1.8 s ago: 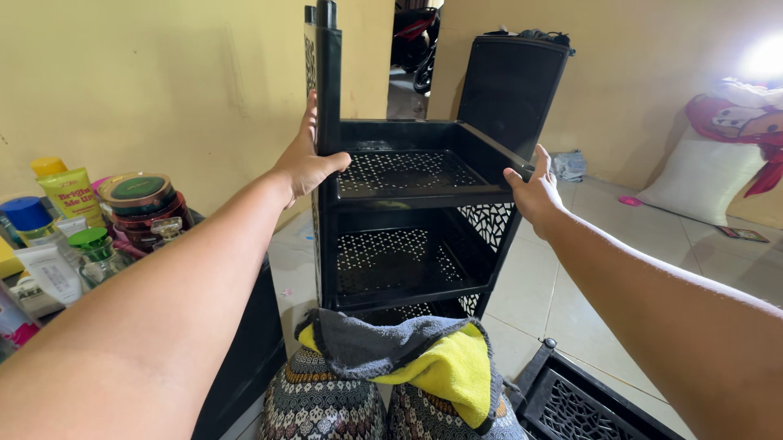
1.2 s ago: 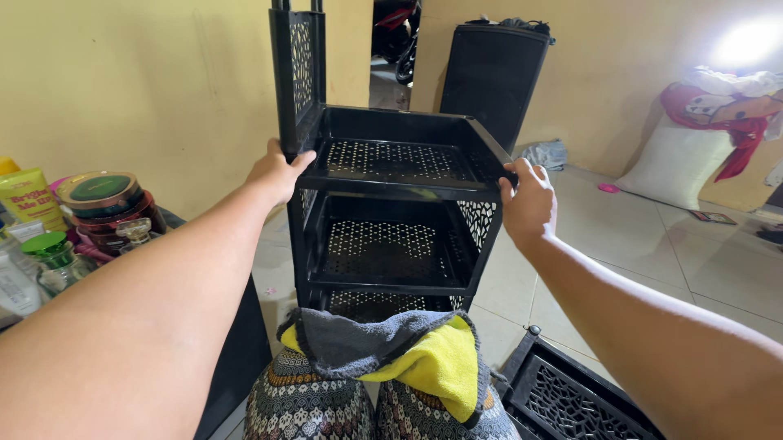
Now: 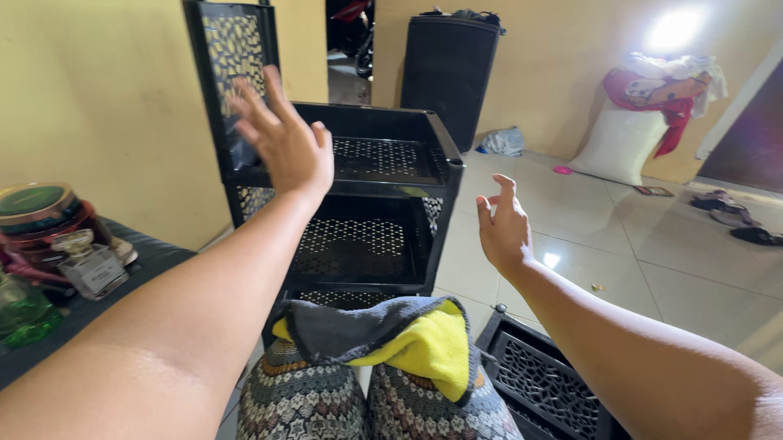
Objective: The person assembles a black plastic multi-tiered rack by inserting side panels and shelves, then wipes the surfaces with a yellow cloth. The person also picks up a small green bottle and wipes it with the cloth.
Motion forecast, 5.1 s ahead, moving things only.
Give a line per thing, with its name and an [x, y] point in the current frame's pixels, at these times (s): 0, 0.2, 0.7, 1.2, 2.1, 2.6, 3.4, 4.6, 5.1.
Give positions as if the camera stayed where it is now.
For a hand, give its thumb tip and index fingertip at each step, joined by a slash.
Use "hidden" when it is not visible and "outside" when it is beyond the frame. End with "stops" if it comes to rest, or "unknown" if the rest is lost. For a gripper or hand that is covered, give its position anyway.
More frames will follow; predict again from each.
black lattice side panel: [544, 381] [544, 381] [544, 381] [544, 381] [533, 392] [527, 402] [527, 410] [588, 320] [606, 245]
black perforated shelf tray: [532, 413] [532, 413] [532, 413] [541, 417] [546, 394] stops
left hand: [314, 124]/[264, 70] [403, 117]/[397, 64] [552, 244]/[572, 220] [498, 324]/[498, 303] [481, 386]/[466, 376] [480, 405]/[459, 381] [483, 405]/[459, 385] [535, 265]/[508, 269] [546, 191]/[517, 198]
right hand: [480, 199]/[498, 176] [521, 212]/[540, 193] [609, 295]/[625, 285] [615, 382]/[631, 381] [580, 429]/outside [568, 428]/outside [527, 385]/[545, 386] [594, 278]/[599, 302] [679, 224]/[706, 213]

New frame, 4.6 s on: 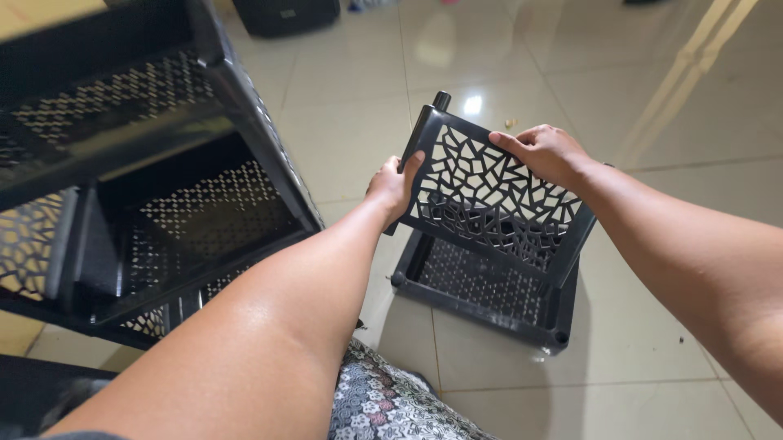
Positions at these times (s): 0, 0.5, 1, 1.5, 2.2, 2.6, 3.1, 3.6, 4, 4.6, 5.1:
black plastic tiered rack: [141, 183] [141, 183] [141, 183] [141, 183] [158, 191] [157, 194] [135, 202] [194, 204] [156, 222] [126, 257] [30, 307]
black lattice side panel: [495, 196] [465, 108] outside outside outside outside outside outside outside outside outside
left hand: [423, 151]/[402, 166] [366, 50]/[348, 77] outside outside [219, 107]/[158, 94] [269, 110]/[220, 119] [253, 133]/[207, 123] [166, 199]/[122, 147] [63, 273]/[35, 203] [20, 275]/outside outside
right hand: [491, 138]/[509, 159] [564, 20]/outside outside/[505, 13] outside outside outside/[366, 6] outside/[381, 0] outside outside outside outside

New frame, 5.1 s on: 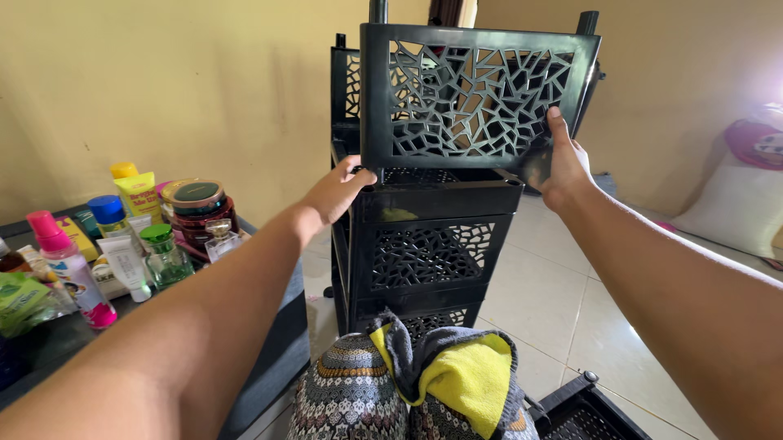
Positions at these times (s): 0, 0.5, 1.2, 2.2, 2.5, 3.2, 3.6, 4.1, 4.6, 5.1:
black lattice side panel: [477, 100] [447, 105] [441, 108] [442, 111] [441, 113] [442, 120] [445, 125] stops
left hand: [373, 172]/[373, 166] [347, 168]/[351, 165] [348, 169]/[347, 165] [345, 162]/[345, 162] [344, 163]/[342, 163] [344, 175]/[343, 172] [352, 151]/[335, 142] [345, 114]/[353, 122] [356, 110]/[350, 122] [356, 113]/[348, 124]
right hand: [555, 110]/[545, 132] [522, 115]/[516, 136] [514, 127]/[509, 136] [514, 165]/[525, 167] [512, 167]/[521, 172] [510, 170]/[519, 173] [512, 164]/[520, 159] [518, 126]/[521, 132] [518, 125]/[524, 133] [544, 106]/[523, 129]

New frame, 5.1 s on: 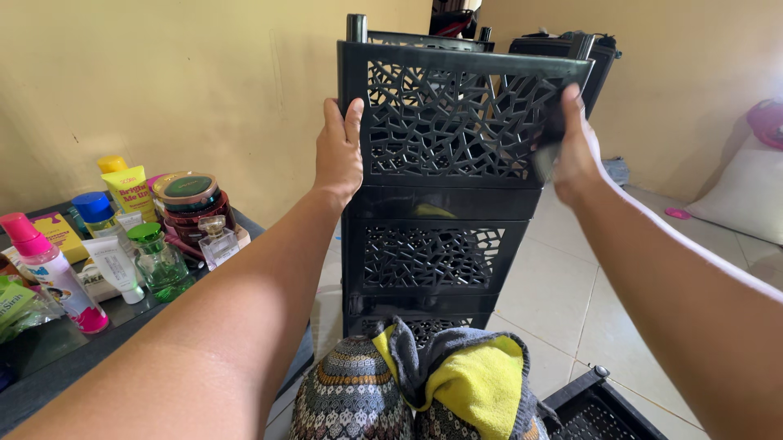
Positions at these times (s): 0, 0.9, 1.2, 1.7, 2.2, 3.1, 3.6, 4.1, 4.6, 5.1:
black plastic tiered rack: [431, 244] [431, 244] [432, 255] [467, 253] [460, 239] [440, 230] [442, 232] [446, 229] [445, 230] [415, 219]
black lattice side panel: [455, 119] [459, 110] [458, 114] [557, 125] [573, 125] [584, 109] [588, 119] [588, 116] [588, 118] [589, 133]
left hand: [356, 102]/[347, 114] [349, 151]/[343, 156] [357, 171]/[336, 170] [455, 213]/[436, 188] [453, 220]/[457, 202] [392, 155]/[363, 115] [355, 160]/[337, 129] [353, 162]/[332, 135] [358, 159]/[340, 135] [516, 201]/[533, 158]
right hand: [569, 92]/[543, 117] [568, 118]/[553, 154] [544, 146]/[565, 162] [454, 171]/[561, 155] [455, 191]/[567, 149] [537, 195]/[549, 171] [560, 193]/[558, 184] [567, 186]/[561, 187] [563, 192]/[567, 189] [621, 292]/[612, 284]

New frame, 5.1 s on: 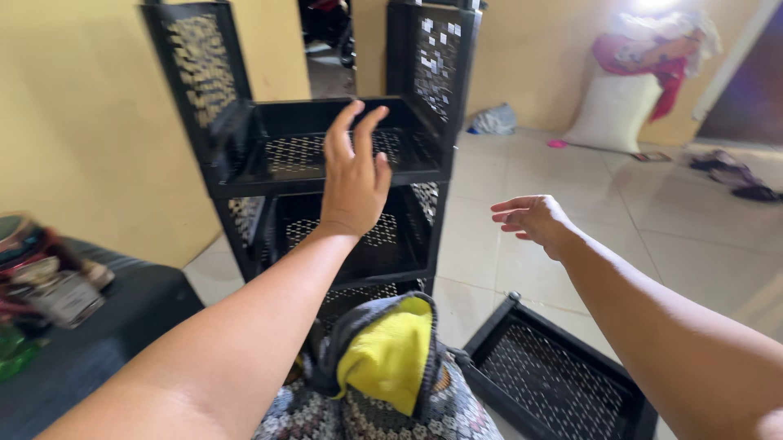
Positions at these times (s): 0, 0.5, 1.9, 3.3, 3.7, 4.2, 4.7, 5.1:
black perforated shelf tray: [548, 376] [548, 376] [566, 368] [712, 167] [690, 166] [611, 271] [534, 243] [473, 150]
left hand: [380, 156]/[380, 110] [531, 235]/[551, 220] [491, 356]/[470, 347] [645, 207]/[601, 214] [587, 169]/[561, 182] [518, 185]/[516, 185] [443, 140]/[425, 137] outside
right hand: [499, 219]/[493, 214] [608, 290]/[606, 302] [635, 431]/outside [776, 251]/outside outside [765, 164]/outside [687, 137]/[686, 137] [671, 43]/[682, 42]

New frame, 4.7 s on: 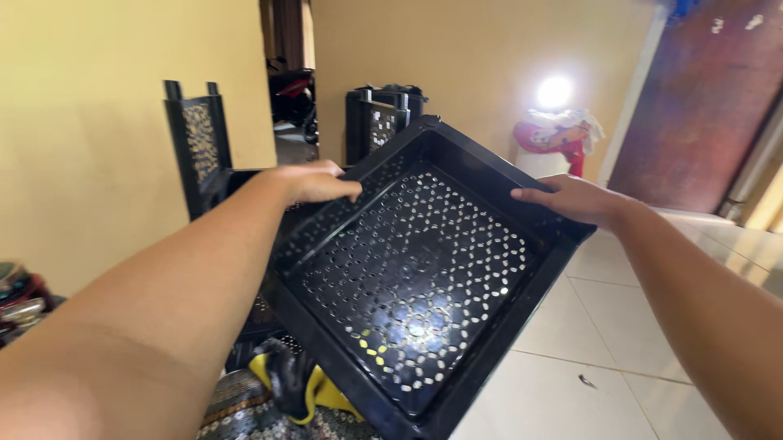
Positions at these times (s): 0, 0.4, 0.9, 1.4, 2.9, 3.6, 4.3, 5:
black perforated shelf tray: [416, 269] [368, 206] [347, 100] [301, 74] [294, 79] [296, 85] stops
left hand: [356, 199]/[347, 198] [313, 103]/[294, 88] [206, 49]/[207, 62] [181, 75]/[160, 72] [179, 53]/[173, 67] [155, 60]/[173, 69] [167, 79]/[167, 76] [171, 79]/[169, 76]
right hand: [513, 195]/[526, 196] [488, 140]/[509, 137] [455, 93]/[457, 115] [420, 56]/[418, 70] [396, 58]/[401, 72] [400, 65]/[406, 75] [409, 70]/[412, 79] [413, 85]/[413, 90]

